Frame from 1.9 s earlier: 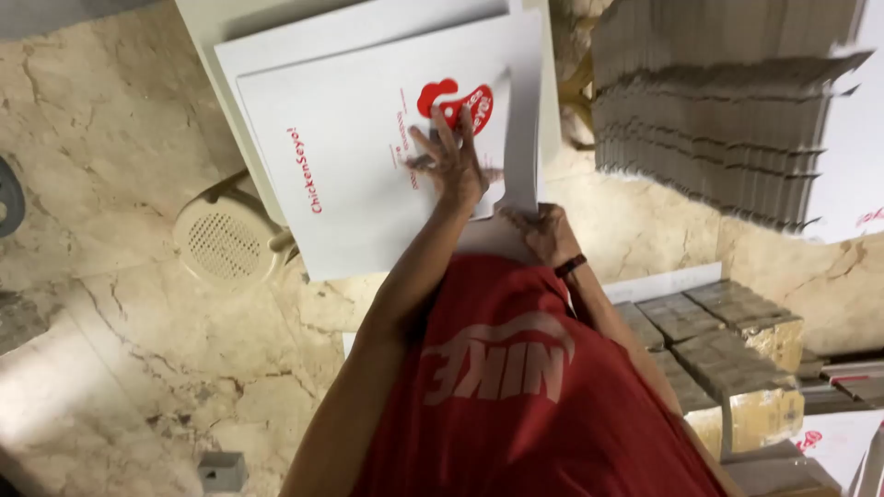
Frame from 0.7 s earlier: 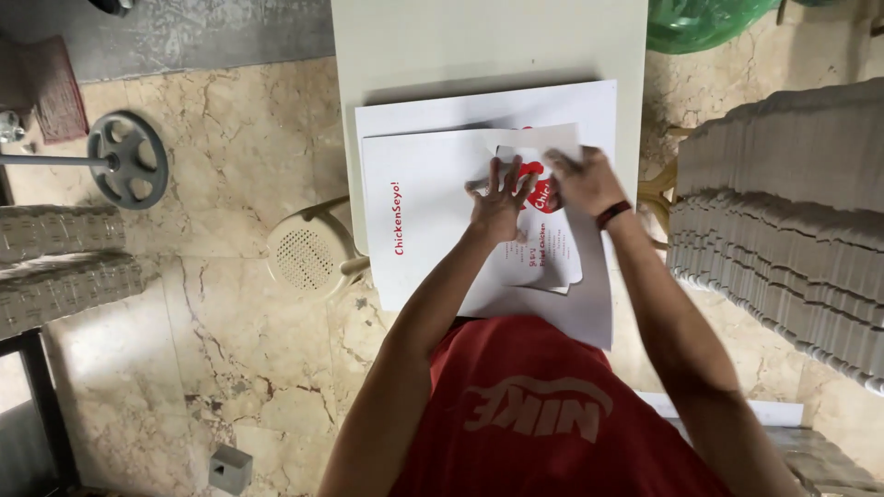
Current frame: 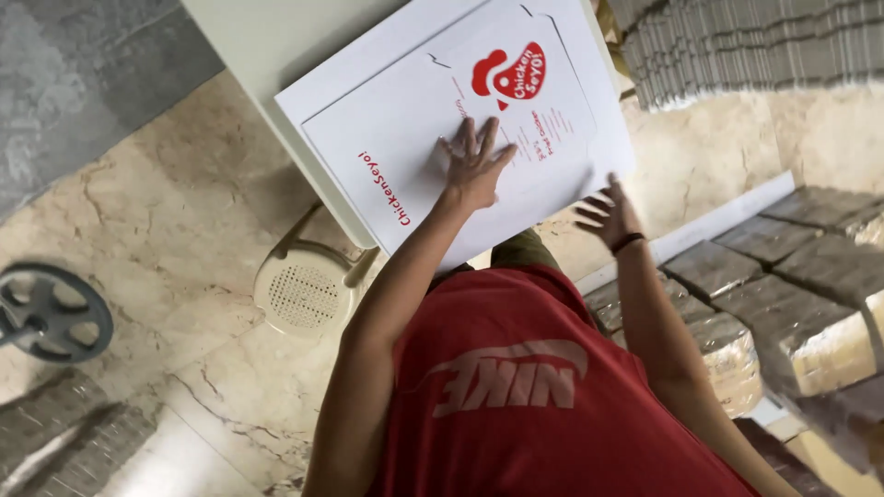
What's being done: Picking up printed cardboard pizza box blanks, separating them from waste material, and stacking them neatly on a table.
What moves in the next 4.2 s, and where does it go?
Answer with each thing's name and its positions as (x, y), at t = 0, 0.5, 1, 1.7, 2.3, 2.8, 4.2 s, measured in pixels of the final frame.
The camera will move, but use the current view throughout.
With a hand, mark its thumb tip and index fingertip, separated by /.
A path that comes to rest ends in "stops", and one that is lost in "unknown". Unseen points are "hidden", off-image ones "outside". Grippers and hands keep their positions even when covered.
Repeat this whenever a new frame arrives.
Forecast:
printed die-cut box blanks: (463, 131) (463, 131) (486, 130) (473, 135) (469, 129) (471, 135) (483, 152)
white cardboard waste frame: (467, 131) (472, 132) (502, 130) (481, 136) (489, 131) (483, 136) (492, 152)
left hand: (490, 194)/(514, 147) (510, 197)/(539, 142) (508, 188)/(537, 141) (497, 203)/(530, 151) (492, 197)/(531, 151) (476, 224)/(494, 177) (458, 253)/(466, 192)
right hand: (613, 170)/(604, 192) (557, 192)/(562, 181) (570, 263)/(556, 256) (531, 208)/(528, 207) (514, 223)/(517, 208) (519, 211)/(529, 198) (482, 261)/(491, 261)

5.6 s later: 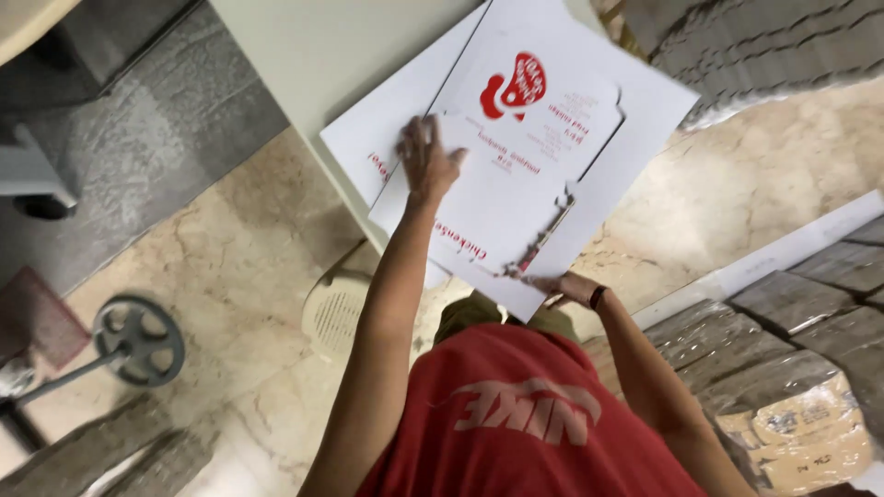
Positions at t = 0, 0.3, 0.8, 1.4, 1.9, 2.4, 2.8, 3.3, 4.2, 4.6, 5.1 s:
printed die-cut box blanks: (514, 166) (514, 171) (468, 114) (480, 166) (484, 160) (482, 160) (479, 158) (490, 145) (494, 145) (487, 142) (490, 135)
white cardboard waste frame: (525, 163) (523, 171) (468, 114) (480, 159) (482, 147) (475, 149) (472, 151) (483, 140) (488, 135) (477, 134) (484, 129)
left hand: (465, 151)/(431, 115) (459, 145)/(430, 117) (408, 189)/(402, 185) (539, 276)/(535, 278) (576, 185)/(585, 128) (585, 183)/(576, 135) (599, 183)/(583, 120) (597, 188)/(585, 124) (600, 175)/(594, 118) (586, 161)/(595, 113) (597, 164)/(590, 116)
right hand: (534, 284)/(535, 277) (540, 264)/(554, 260) (723, 132)/(702, 122) (598, 149)/(601, 165) (580, 132)/(589, 149) (608, 190)/(618, 209) (618, 178)/(612, 164) (622, 165)/(613, 194) (616, 161)/(620, 182) (603, 164)/(617, 177) (617, 173)/(622, 195)

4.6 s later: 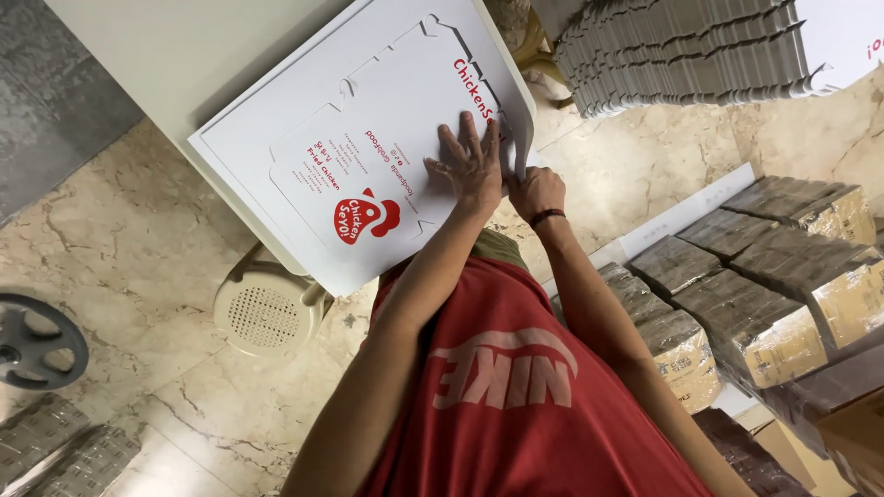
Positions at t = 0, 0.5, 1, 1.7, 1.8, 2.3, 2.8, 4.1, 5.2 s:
white cardboard waste frame: (376, 141) (379, 142) (384, 136) (385, 147) (384, 150) (381, 142) (393, 142) (391, 142) outside
left hand: (486, 173)/(494, 125) (497, 176)/(490, 127) (451, 207)/(467, 158) (432, 192)/(456, 164) (422, 183)/(433, 156) (319, 271)/(282, 259) (338, 259)/(295, 280) (320, 240)/(287, 243) (124, 24)/(69, 11)
right hand: (504, 175)/(518, 185) (509, 196)/(514, 217) (478, 187)/(481, 209) (475, 195)/(473, 216) (477, 196)/(474, 220) (543, 165)/(549, 181) (482, 98)/(517, 86) (496, 86)/(507, 70) outside

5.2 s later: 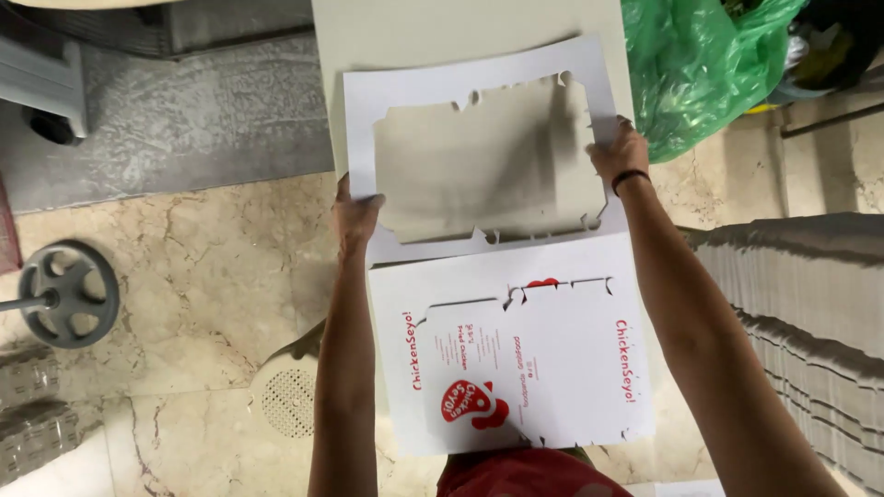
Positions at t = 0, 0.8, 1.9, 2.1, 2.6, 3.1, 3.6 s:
printed die-cut box blanks: (525, 370) (525, 370) (525, 370) (525, 370) (539, 369) (667, 418) outside
white cardboard waste frame: (483, 159) (475, 128) stops
left hand: (381, 194)/(350, 170) (401, 238)/(417, 214) (404, 292)/(386, 257) (428, 385)/(385, 360) (449, 399)/(440, 378) (559, 393)/(562, 342) outside
right hand: (589, 148)/(612, 123) (559, 211)/(564, 208) (610, 268)/(616, 243) (647, 364)/(665, 337) (632, 370)/(638, 368) (779, 495)/(773, 486) outside

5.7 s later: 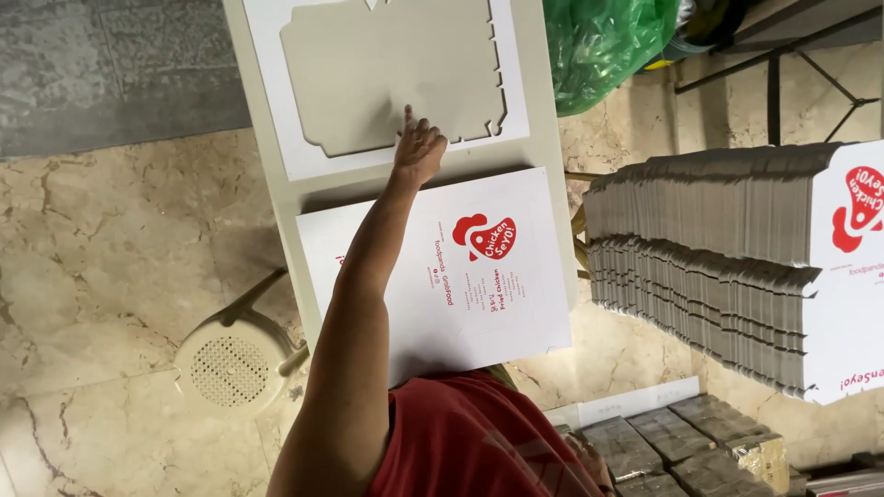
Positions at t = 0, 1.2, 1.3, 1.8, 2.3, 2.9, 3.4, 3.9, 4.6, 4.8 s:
left hand: (429, 150)/(432, 154) (348, 373)/(330, 354) (344, 383)/(326, 369) (344, 378)/(326, 366) (337, 291)/(296, 264) (336, 294)/(299, 267) (335, 297)/(296, 270) (336, 304)/(295, 275) (332, 301)/(295, 274) (325, 321)/(299, 299)

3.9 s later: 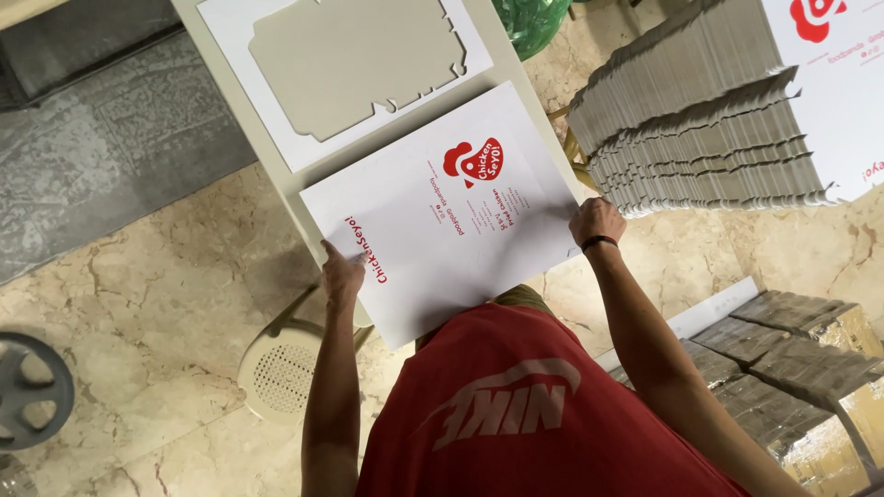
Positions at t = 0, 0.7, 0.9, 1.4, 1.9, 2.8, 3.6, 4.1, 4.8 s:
batch of untrimmed printed cardboard sheets: (445, 214) (451, 211) (457, 202) (468, 236) (465, 228) (465, 218) (465, 212) (460, 215) (464, 222)
left hand: (370, 257)/(326, 243) (366, 256)/(327, 243) (363, 269)/(336, 260) (396, 322)/(372, 316) (470, 277)/(465, 251) (457, 149)/(451, 146) (473, 203)/(451, 148) (462, 139)/(446, 120) (478, 93)/(478, 92)
right hand: (575, 208)/(580, 215) (567, 223)/(566, 219) (573, 234)/(567, 235) (577, 248)/(570, 254) (571, 244)/(572, 250) (572, 243)/(572, 255) (570, 240)/(571, 253) (574, 241)/(563, 247) (570, 248)/(574, 263)

